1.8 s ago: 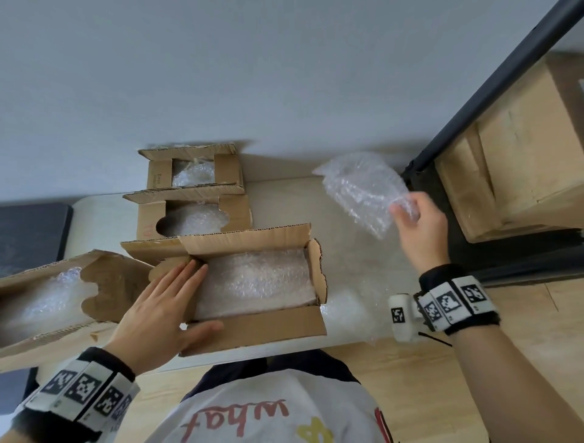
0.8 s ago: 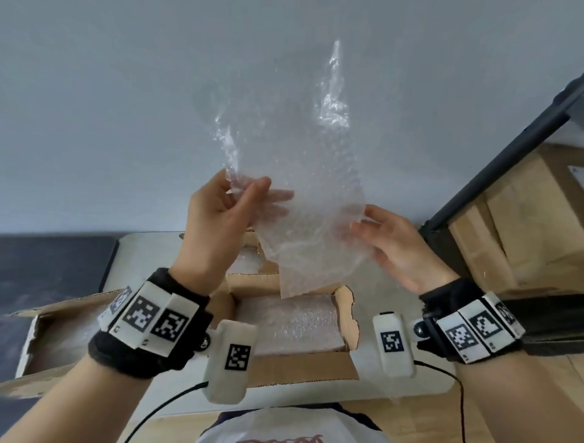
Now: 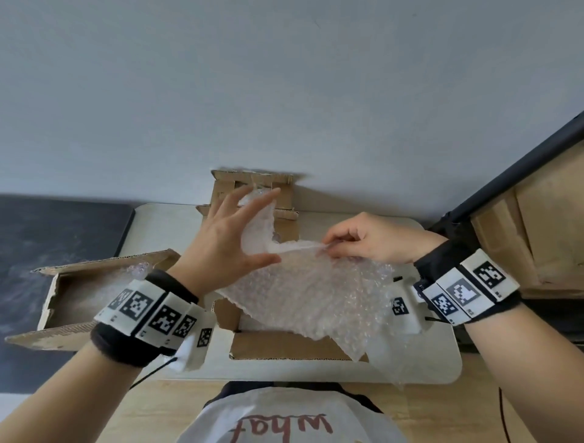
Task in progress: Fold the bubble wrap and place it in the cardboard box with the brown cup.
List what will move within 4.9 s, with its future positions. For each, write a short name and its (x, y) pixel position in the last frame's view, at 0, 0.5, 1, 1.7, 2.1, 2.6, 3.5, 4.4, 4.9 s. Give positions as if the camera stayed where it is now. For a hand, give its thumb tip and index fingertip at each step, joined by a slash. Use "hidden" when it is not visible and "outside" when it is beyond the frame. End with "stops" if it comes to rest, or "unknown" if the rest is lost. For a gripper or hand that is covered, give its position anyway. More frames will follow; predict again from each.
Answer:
clear bubble wrap sheet: (306, 288) (314, 228) (286, 289) (295, 304) (293, 303) (303, 307) stops
irregular clear bubble wrap sheet: (424, 303) (424, 303) (424, 303) (424, 303) (424, 303) (424, 303) (452, 288) (545, 163) (433, 136)
left hand: (284, 261)/(281, 194) (242, 234)/(238, 243) (237, 339)/(247, 338) (260, 313)/(270, 284) (234, 314)/(240, 312) (255, 320)/(244, 324) (276, 319)/(252, 327) (368, 197)/(368, 180) (366, 106)/(360, 129)
right hand: (323, 252)/(315, 252) (382, 225)/(377, 230) (349, 317)/(341, 320) (330, 297)/(321, 269) (350, 311)/(339, 304) (408, 294)/(392, 279) (438, 292)/(433, 290) (494, 136)/(487, 128) (417, 125)/(414, 96)

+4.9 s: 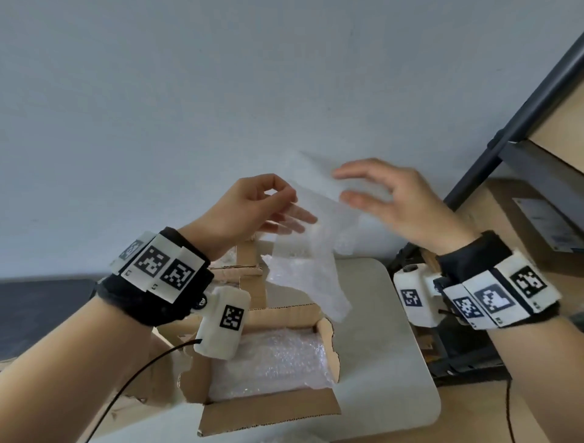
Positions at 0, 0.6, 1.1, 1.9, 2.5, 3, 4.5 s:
irregular clear bubble wrap sheet: (310, 233) (261, 229) (214, 201) (233, 304) (229, 289) (269, 349) (263, 362)
left hand: (295, 185)/(294, 202) (251, 227)/(245, 223) (153, 234)/(216, 256) (197, 251)/(234, 248) (169, 275)/(239, 299) (243, 337)/(241, 318) (228, 395)/(246, 376)
right hand: (335, 198)/(333, 173) (289, 155)/(281, 152) (238, 163)/(241, 172) (255, 268)/(257, 270) (270, 298)/(268, 296) (291, 330)/(298, 338) (289, 371)/(269, 347)

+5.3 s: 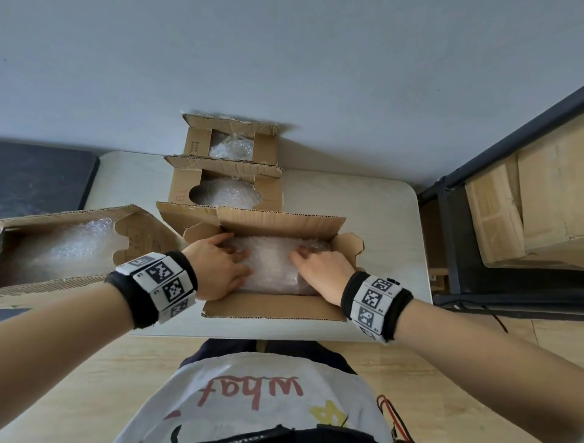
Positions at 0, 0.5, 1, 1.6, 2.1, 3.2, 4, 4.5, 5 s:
irregular clear bubble wrap sheet: (271, 265) (270, 268) (272, 267) (274, 266) (272, 268) (278, 260) (279, 254) hidden hidden
cardboard box with notched flaps: (274, 265) (274, 265) (274, 265) (274, 265) (274, 265) (279, 262) (280, 266) (285, 266) (372, 233)
left hand: (246, 276)/(254, 265) (247, 289)/(258, 291) (244, 286)/(240, 287) (227, 292)/(220, 297) (216, 279)/(225, 269) (220, 294)/(223, 263) (227, 292)/(233, 224) (235, 293)/(236, 249) (329, 253)/(331, 211)
right hand: (313, 265)/(296, 253) (294, 291)/(297, 258) (314, 280)/(302, 251) (337, 288)/(331, 297) (343, 273)/(320, 262) (332, 297)/(331, 263) (327, 288)/(331, 239) (335, 288)/(336, 249) (399, 253)/(415, 216)

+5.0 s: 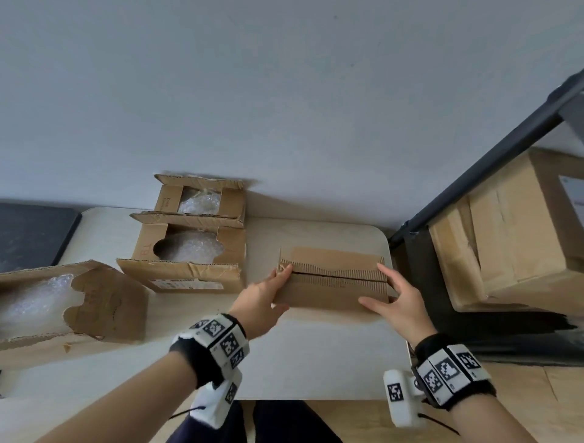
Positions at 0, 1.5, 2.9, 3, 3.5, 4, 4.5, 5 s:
cardboard box with notched flaps: (332, 279) (293, 218) (299, 216) stops
tall cardboard box with notched flaps: (55, 311) (55, 311) (69, 305) (70, 304) (67, 307) (69, 316) (70, 291) (80, 289)
left hand: (289, 302)/(291, 259) (243, 241)/(264, 220) (16, 342)/outside (3, 349)/outside outside outside outside (11, 325)/(5, 272)
right hand: (359, 300)/(375, 262) (326, 233)/(323, 205) (196, 284)/(179, 266) (151, 317)/(136, 290) (99, 327)/(97, 294) (84, 338)/(86, 290) (86, 310)/(89, 266) (100, 325)/(98, 250)

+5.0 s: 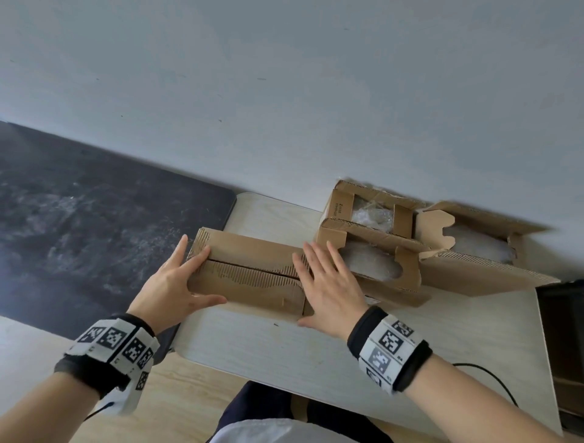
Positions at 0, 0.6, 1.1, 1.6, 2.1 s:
tall cardboard box with notched flaps: (251, 274) (232, 272) (241, 220) (271, 206) (281, 195)
left hand: (224, 303)/(209, 248) (209, 307)/(204, 256) (218, 248)/(223, 198) (236, 231)/(239, 186) (240, 216)/(244, 181)
right hand: (293, 321)/(297, 248) (262, 318)/(254, 241) (268, 262)/(263, 198) (305, 238)/(301, 196) (305, 223)/(310, 202)

